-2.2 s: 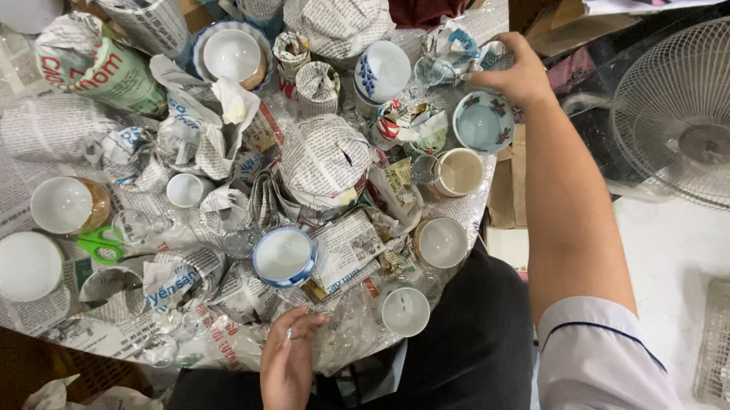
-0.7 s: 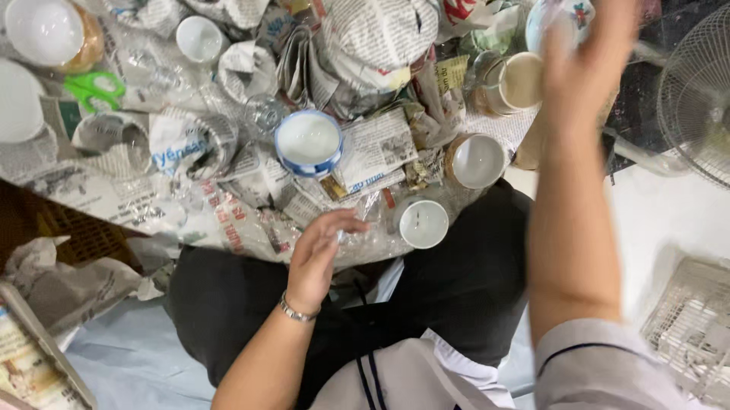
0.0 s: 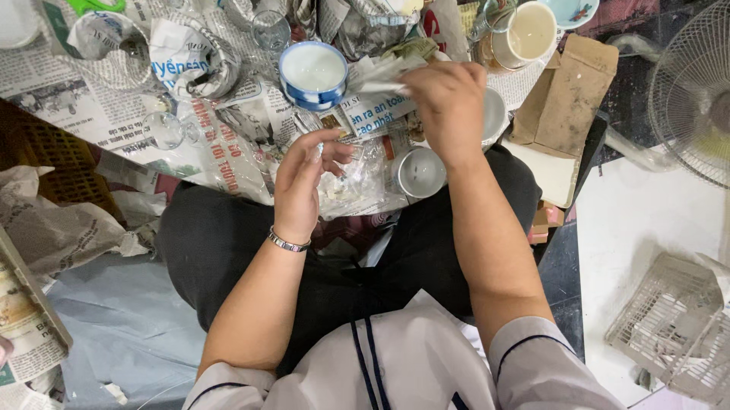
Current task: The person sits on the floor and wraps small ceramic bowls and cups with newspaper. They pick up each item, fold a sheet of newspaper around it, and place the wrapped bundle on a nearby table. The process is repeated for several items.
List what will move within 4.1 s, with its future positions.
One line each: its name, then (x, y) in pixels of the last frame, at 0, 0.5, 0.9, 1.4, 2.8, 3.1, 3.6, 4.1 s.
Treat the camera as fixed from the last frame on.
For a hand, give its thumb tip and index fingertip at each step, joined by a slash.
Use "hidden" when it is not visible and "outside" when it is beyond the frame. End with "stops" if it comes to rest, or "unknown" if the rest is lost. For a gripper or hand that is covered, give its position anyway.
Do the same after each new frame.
newspaper sheet with blue headline: (382, 80) (340, 149) (362, 130) (360, 157) (402, 210) (445, 228) (446, 268) (451, 279)
left hand: (316, 150)/(333, 132) (348, 163)/(347, 158) (331, 154)/(324, 148) (332, 171)/(332, 153) (388, 258)/(395, 256) (421, 321)/(405, 299) (442, 325)/(449, 293) (404, 312)/(388, 278)
right hand: (418, 92)/(415, 81) (358, 178)/(366, 125) (399, 151)/(394, 164) (408, 162)/(385, 115) (488, 184)/(462, 198) (533, 231)/(513, 205) (479, 270)/(477, 258) (511, 260)/(510, 251)

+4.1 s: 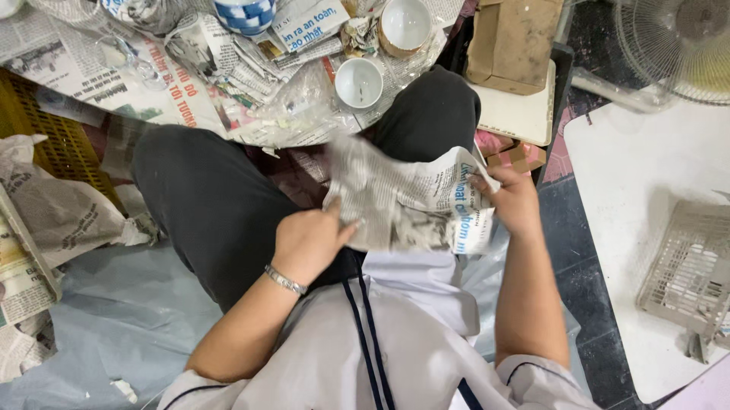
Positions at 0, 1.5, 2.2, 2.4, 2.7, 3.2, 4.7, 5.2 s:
newspaper sheet with blue headline: (411, 203) (418, 153) (415, 145) (424, 146) (411, 159) (408, 170) (402, 174) (461, 122)
left hand: (355, 227)/(338, 197) (437, 216)/(458, 174) (432, 193)/(462, 171) (429, 193)/(464, 171) (437, 182)/(469, 166) (432, 192)/(459, 187) (448, 217)/(476, 183) (403, 207)/(423, 164)
right hand: (474, 180)/(474, 174) outside unknown

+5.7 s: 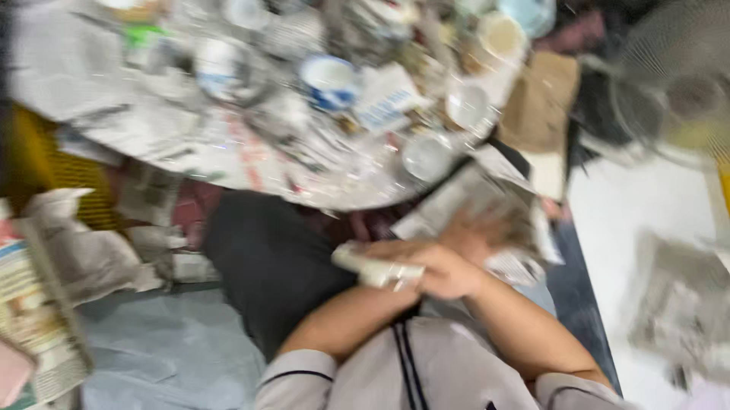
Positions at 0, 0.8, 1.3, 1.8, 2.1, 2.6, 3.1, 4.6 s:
newspaper sheet with blue headline: (479, 216) (487, 223) (492, 224) (487, 223) (481, 218) (484, 218) (485, 209) (498, 196)
small white ceramic plate: (376, 266) (496, 216) hidden hidden hidden hidden hidden hidden
left hand: (476, 291)/(497, 249) (487, 248)/(483, 201) (483, 253)/(483, 201) (496, 258)/(490, 198) (479, 255)/(491, 218) (482, 243)/(495, 222) (489, 243)/(493, 227) (511, 224)/(499, 227)
right hand: (397, 277)/(372, 276) (495, 261)/(506, 240) (551, 266)/(517, 218) (517, 297)/(497, 229) (530, 279)/(512, 239) (525, 245)/(514, 236) (506, 245)/(514, 236) (489, 243)/(496, 239)

